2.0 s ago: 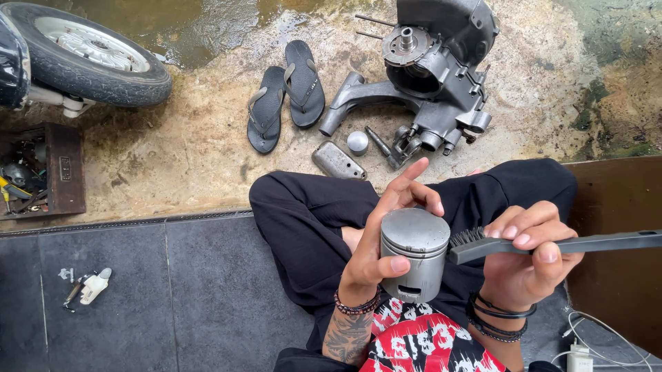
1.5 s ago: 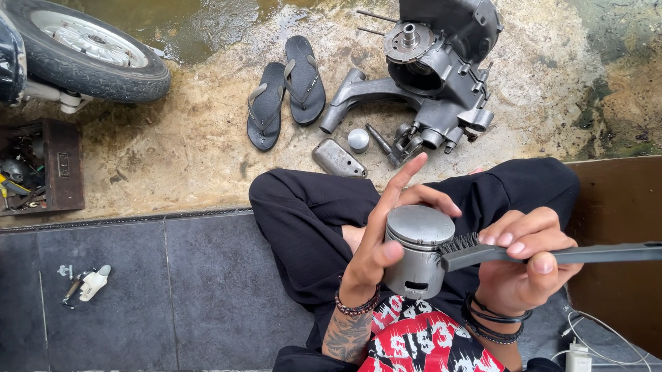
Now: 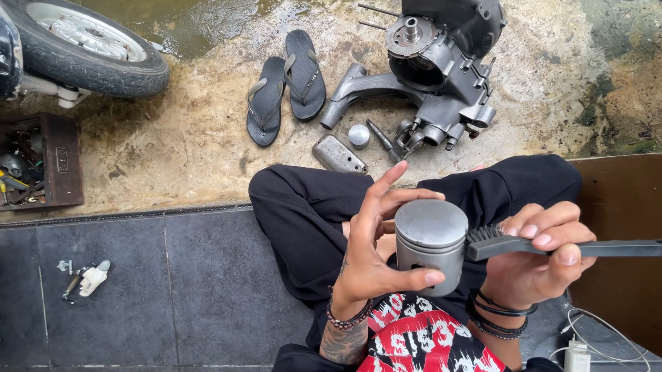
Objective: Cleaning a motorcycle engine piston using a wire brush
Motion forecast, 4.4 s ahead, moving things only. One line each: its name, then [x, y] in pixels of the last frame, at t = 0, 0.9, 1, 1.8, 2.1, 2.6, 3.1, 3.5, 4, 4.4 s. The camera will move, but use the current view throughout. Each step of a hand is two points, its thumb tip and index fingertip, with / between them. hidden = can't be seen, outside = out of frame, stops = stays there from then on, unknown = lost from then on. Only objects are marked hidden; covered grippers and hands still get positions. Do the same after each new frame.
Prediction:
silver engine piston: [430, 247] [415, 244] [415, 239] [414, 250] [416, 247] [418, 250] [427, 223] stops
black-handled wire brush: [567, 248] [556, 249] [555, 252] [559, 247] [556, 252] [561, 248] [557, 257] [566, 253] [556, 266] [565, 257]
left hand: [441, 278]/[402, 166] [412, 256]/[418, 162] [430, 282]/[424, 168] [413, 281]/[435, 174] [421, 282]/[430, 171] [395, 273]/[423, 191] [419, 231]/[432, 178] [415, 228]/[426, 179] [431, 230]/[423, 175] [424, 234]/[423, 178]
right hand: [572, 245]/[542, 248] [545, 247]/[514, 248] [546, 252]/[516, 250] [549, 245]/[519, 250] [545, 255]/[518, 259] [557, 246]/[528, 248] [548, 259]/[517, 250] [567, 250]/[536, 247] [553, 266]/[523, 253] [573, 255]/[540, 247]

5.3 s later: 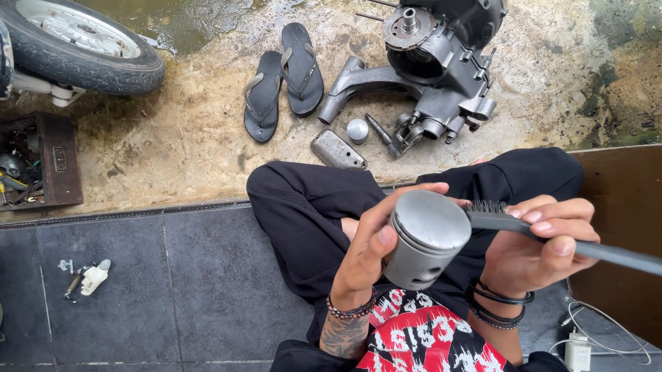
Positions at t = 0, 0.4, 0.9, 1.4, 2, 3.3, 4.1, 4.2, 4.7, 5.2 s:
silver engine piston: [426, 239] [427, 236] [417, 235] [425, 233] [420, 255] [411, 226] [408, 215] [413, 218] [422, 217] [400, 212]
black-handled wire brush: [567, 243] [569, 252] [562, 252] [553, 263] [566, 247] [558, 256] [534, 254] [538, 253] [519, 258] [564, 214]
left hand: [396, 231]/[442, 186] [390, 225]/[427, 176] [396, 253]/[433, 183] [419, 240]/[439, 180] [391, 234]/[462, 205] [427, 270]/[413, 169] [420, 210]/[412, 183] [436, 224]/[421, 187] [448, 230]/[434, 185] [432, 234]/[392, 175]
right hand: [572, 240]/[541, 234] [576, 249]/[545, 242] [560, 251]/[529, 242] [544, 265]/[510, 256] [565, 245]/[532, 244] [565, 268]/[536, 242] [501, 253]/[484, 244] [512, 251]/[495, 241] [477, 259]/[463, 251] [552, 205]/[532, 198]

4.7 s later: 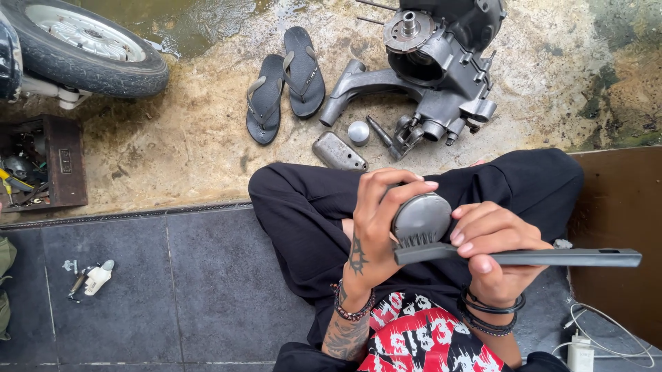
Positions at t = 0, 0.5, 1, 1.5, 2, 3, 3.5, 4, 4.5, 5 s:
silver engine piston: [420, 217] [398, 212] [385, 206] [381, 173] [399, 193] [403, 207] [401, 209] [399, 202] [415, 198] [447, 190]
black-handled wire brush: [517, 257] [562, 214] [547, 222] [505, 194] [449, 211] [466, 208] [449, 222] [436, 228] [461, 210] [507, 196]
left hand: [446, 230]/[432, 185] [430, 234]/[391, 176] [368, 223]/[365, 169] [336, 179]/[376, 159] [388, 213]/[387, 145] [401, 231]/[397, 161] [398, 230]/[397, 161] [399, 222]/[392, 154] [423, 229]/[399, 159] [423, 205]/[410, 132]
right hand: [475, 258]/[461, 251] [550, 206]/[531, 198] [519, 213]/[518, 196] [476, 221]/[492, 218] [455, 216]/[457, 205] [474, 214]/[475, 207] [459, 229]/[464, 222] [448, 232]/[450, 225] [470, 210]/[467, 197] [504, 247]/[495, 193]

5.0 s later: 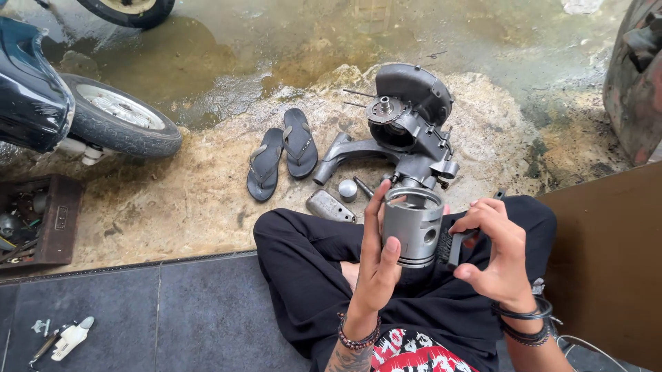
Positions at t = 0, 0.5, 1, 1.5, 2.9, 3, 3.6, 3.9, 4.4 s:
silver engine piston: [412, 227] [428, 213] [451, 215] [440, 213] [462, 202] [460, 201] [462, 189] [456, 191] [439, 199]
black-handled wire brush: [462, 237] [518, 170] [544, 137] [496, 158] [568, 173] [564, 177] [559, 168] [564, 174] [516, 204]
left hand: [392, 236]/[385, 183] [417, 222]/[407, 172] [446, 224]/[434, 170] [429, 235]/[425, 176] [451, 207]/[449, 160] [449, 205]/[445, 158] [450, 209]/[447, 175] [457, 212]/[465, 176] [448, 221]/[428, 175]
right hand: [459, 276]/[455, 236] [468, 258]/[487, 204] [462, 219]/[493, 185] [427, 246]/[446, 205] [491, 235]/[519, 202] [486, 246]/[507, 216] [528, 203]/[517, 186] [502, 208]/[514, 183] [504, 218]/[515, 204]

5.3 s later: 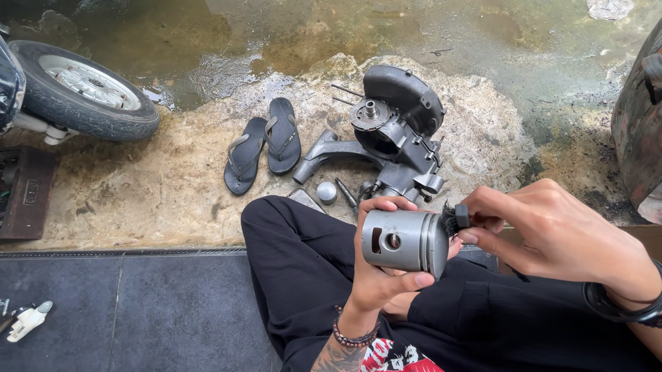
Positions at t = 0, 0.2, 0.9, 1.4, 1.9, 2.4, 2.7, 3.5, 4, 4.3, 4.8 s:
black-handled wire brush: [484, 236] [462, 235] [485, 240] [465, 249] [462, 268] [462, 271] [469, 249] [467, 249] [473, 252] [468, 233] [487, 258]
left hand: [428, 279]/[393, 212] [423, 271]/[385, 207] [431, 280]/[394, 215] [429, 277]/[392, 214] [430, 281]/[394, 214] [434, 283]/[400, 215] [432, 285]/[396, 216] [430, 280]/[396, 211] [426, 280]/[394, 213] [411, 277]/[386, 213] [402, 274]/[393, 212]
right hand: [465, 241]/[471, 221] [460, 257]/[480, 243] [466, 247]/[477, 231] [464, 271]/[475, 253] [466, 287]/[466, 264] [470, 287]/[477, 268] [469, 270]/[480, 255] [465, 272]/[473, 249] [465, 268]/[466, 244] [464, 250]/[481, 239] [461, 263]/[476, 248]

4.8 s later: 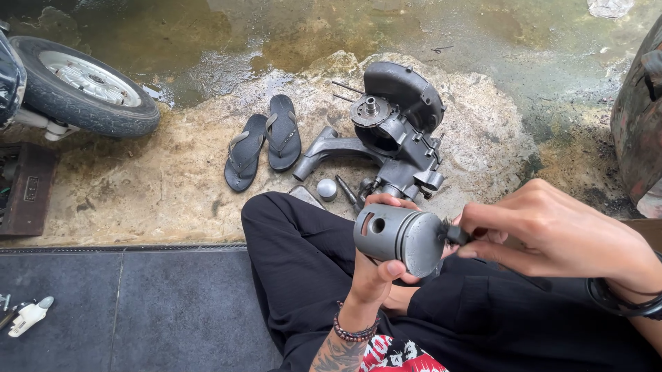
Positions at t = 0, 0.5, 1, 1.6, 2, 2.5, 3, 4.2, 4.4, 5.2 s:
silver engine piston: [399, 238] [404, 238] [401, 240] [408, 234] [411, 234] [408, 234] [407, 235] [393, 234] [404, 234] [408, 250]
black-handled wire brush: [486, 251] [491, 254] [493, 250] [492, 263] [493, 265] [470, 255] [464, 265] [460, 253] [459, 272] [493, 252]
left hand: [402, 266]/[393, 206] [410, 261]/[403, 209] [410, 271]/[396, 206] [432, 267]/[397, 203] [437, 268]/[400, 204] [435, 268]/[395, 207] [432, 268]/[395, 208] [412, 271]/[382, 204] [424, 272]/[392, 204] [425, 293]/[402, 216]
right hand: [460, 256]/[476, 241] [461, 253]/[475, 237] [462, 246]/[479, 232] [465, 262]/[475, 242] [467, 266]/[478, 246] [466, 272]/[473, 253] [463, 283]/[484, 267] [458, 271]/[472, 253] [460, 290]/[477, 272] [469, 253]/[480, 234]

